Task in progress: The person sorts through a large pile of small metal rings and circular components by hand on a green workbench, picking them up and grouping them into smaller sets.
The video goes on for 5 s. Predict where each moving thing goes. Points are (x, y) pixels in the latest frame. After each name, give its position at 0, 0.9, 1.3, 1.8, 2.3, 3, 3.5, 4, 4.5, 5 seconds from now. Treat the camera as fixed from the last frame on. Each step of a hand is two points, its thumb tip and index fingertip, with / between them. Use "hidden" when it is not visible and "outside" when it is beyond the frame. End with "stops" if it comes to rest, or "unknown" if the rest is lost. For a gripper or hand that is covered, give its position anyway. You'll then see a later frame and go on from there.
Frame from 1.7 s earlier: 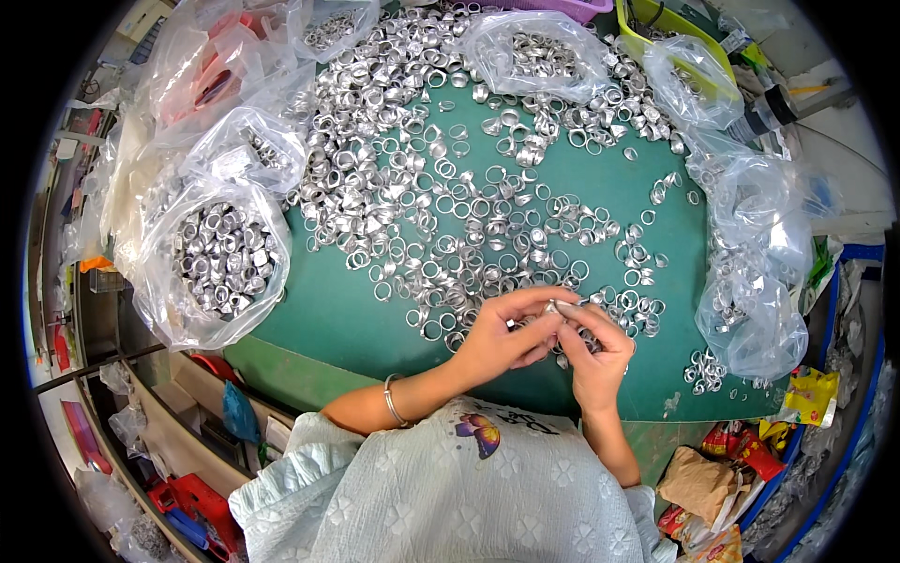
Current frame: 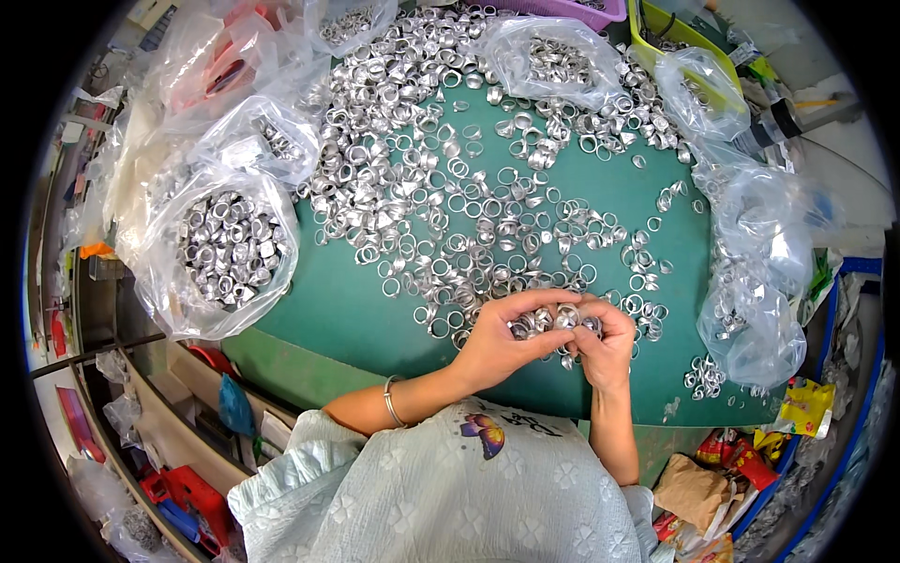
handful of silver rings: (536, 322) (534, 345) (534, 347) (536, 343) (536, 342) (530, 341) (528, 344) (522, 336) (503, 320) (514, 318)
small bunch of silver rings: (591, 325) (576, 347) (591, 354) (585, 342) (604, 334) (586, 350) (585, 351) (601, 354) (603, 367) (605, 329)
left hand: (567, 334)/(574, 297) (563, 370)/(579, 333) (563, 370)/(579, 333) (561, 359)/(581, 326) (560, 351)/(571, 329) (561, 351)/(565, 340) (558, 353)/(562, 342) (553, 347)/(556, 341) (496, 280)/(521, 293) (523, 290)/(537, 285)
right hand: (567, 328)/(570, 320) (562, 358)/(570, 353) (565, 355)/(571, 351) (574, 346)/(577, 343) (623, 335)/(614, 304) (599, 325)/(583, 300) (609, 320)/(586, 308) (626, 324)/(610, 326) (627, 335)/(608, 355) (620, 301)/(606, 312)

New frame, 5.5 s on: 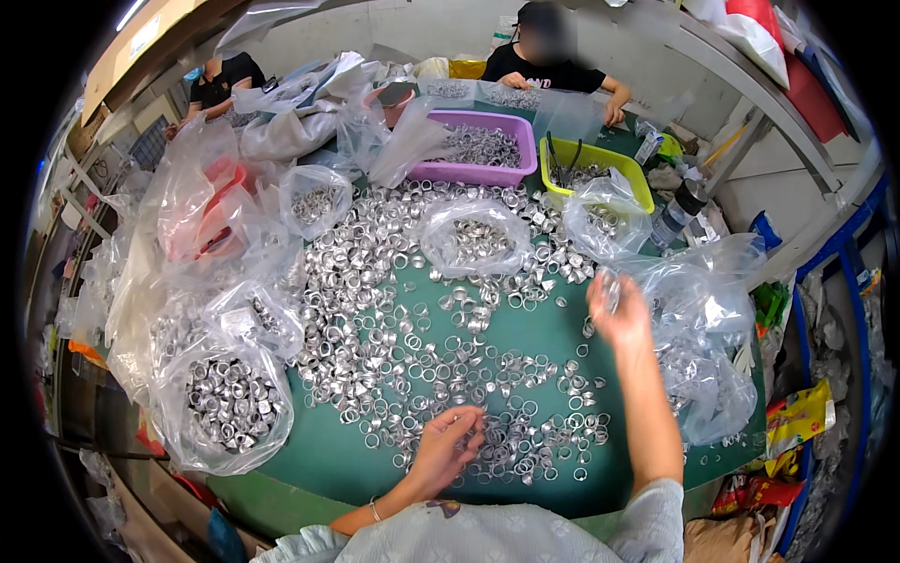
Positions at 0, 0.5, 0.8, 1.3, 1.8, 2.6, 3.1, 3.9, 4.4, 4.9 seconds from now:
handful of silver rings: (465, 460) (457, 468) (452, 473) (392, 480) (261, 306) hidden hidden hidden hidden hidden
left hand: (471, 418)/(481, 412) (471, 415)/(480, 412) (462, 448)/(473, 443) (389, 457)/(396, 446) (244, 294)/(248, 290) (257, 288)/(260, 280) outside unknown
right hand: (620, 273)/(603, 270) (586, 258)/(555, 240) unknown

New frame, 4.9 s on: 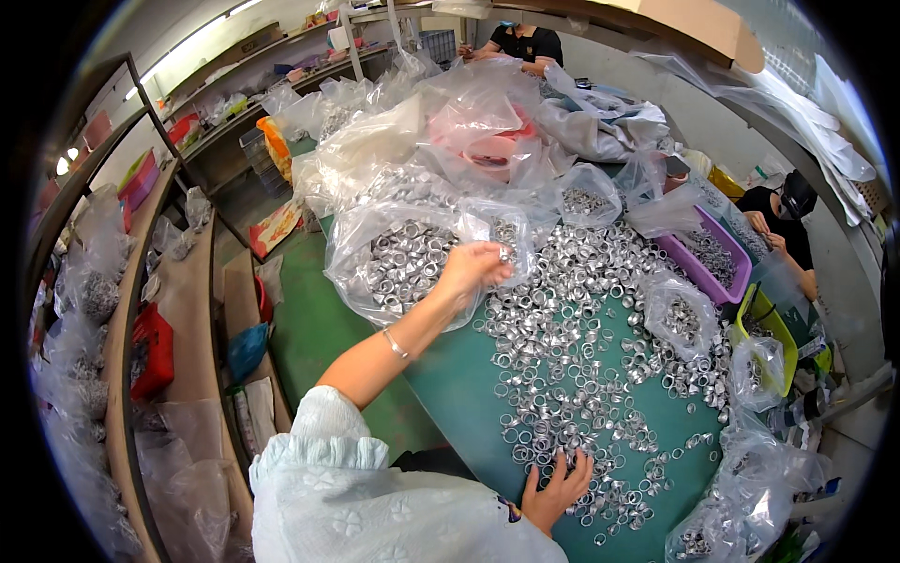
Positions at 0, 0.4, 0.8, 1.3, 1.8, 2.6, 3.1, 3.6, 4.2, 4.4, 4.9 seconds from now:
silver ring: (505, 253) (506, 299) hidden hidden hidden hidden hidden hidden hidden hidden hidden
wide-faced silver ring: hidden hidden hidden hidden (511, 270) (543, 423) (553, 490) (554, 489) (557, 458) (567, 468) (558, 470)
silver ring: hidden hidden hidden hidden hidden hidden hidden hidden (542, 432) (533, 441) (531, 463)
left hand: (499, 255)/(507, 254) (505, 300)/(515, 302) (494, 231)/(492, 227) (506, 234)/(502, 231) (507, 267)/(520, 275) (527, 387)/(538, 373) (517, 410)/(531, 412) (547, 452)/(562, 447) (545, 432)/(552, 432) (536, 439)/(545, 440) (531, 459)/(543, 454)

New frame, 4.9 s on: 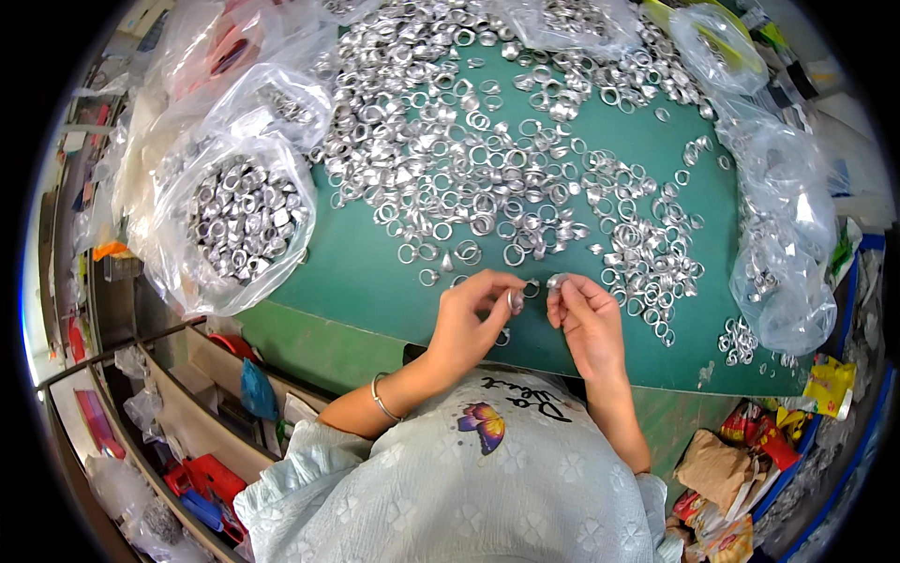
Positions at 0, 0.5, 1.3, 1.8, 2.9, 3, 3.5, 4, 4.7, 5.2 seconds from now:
wide-faced silver ring: (554, 283) hidden hidden (608, 316) (610, 257) (616, 278) (605, 301) (602, 297) (613, 295) (619, 294)
silver ring: hidden hidden hidden hidden (577, 234) (590, 261) (594, 292) (588, 291) hidden hidden
left hand: (511, 296)/(521, 280) (523, 313)/(542, 265) (536, 297)/(555, 275) (593, 322)/(611, 287) (574, 242)/(577, 235) (573, 253)/(587, 255) (576, 283)/(597, 283) (569, 282)/(598, 273) (534, 298)/(544, 282) (573, 315)/(589, 283)
right hand: (565, 286)/(554, 282) (579, 291)/(628, 258) (627, 283)/(634, 268) (615, 307)/(599, 315) (616, 257)/(608, 266) (626, 272)/(611, 276) (619, 292)/(601, 300) (620, 291)/(599, 297) (628, 305)/(626, 295) (629, 291)/(627, 294)

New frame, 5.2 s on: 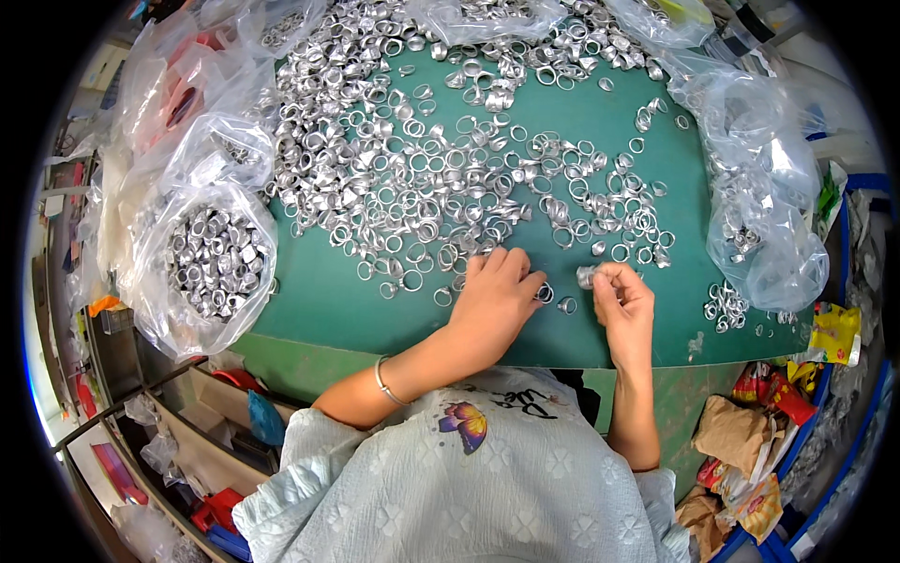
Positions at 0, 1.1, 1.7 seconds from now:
wide-faced silver ring: (586, 277) (598, 311) hidden
left hand: (538, 307)/(549, 273) (567, 318)/(575, 286) (542, 273)/(562, 286)
right hand: (594, 274)/(593, 277) (599, 299)/(587, 299) (559, 313)/(568, 296)

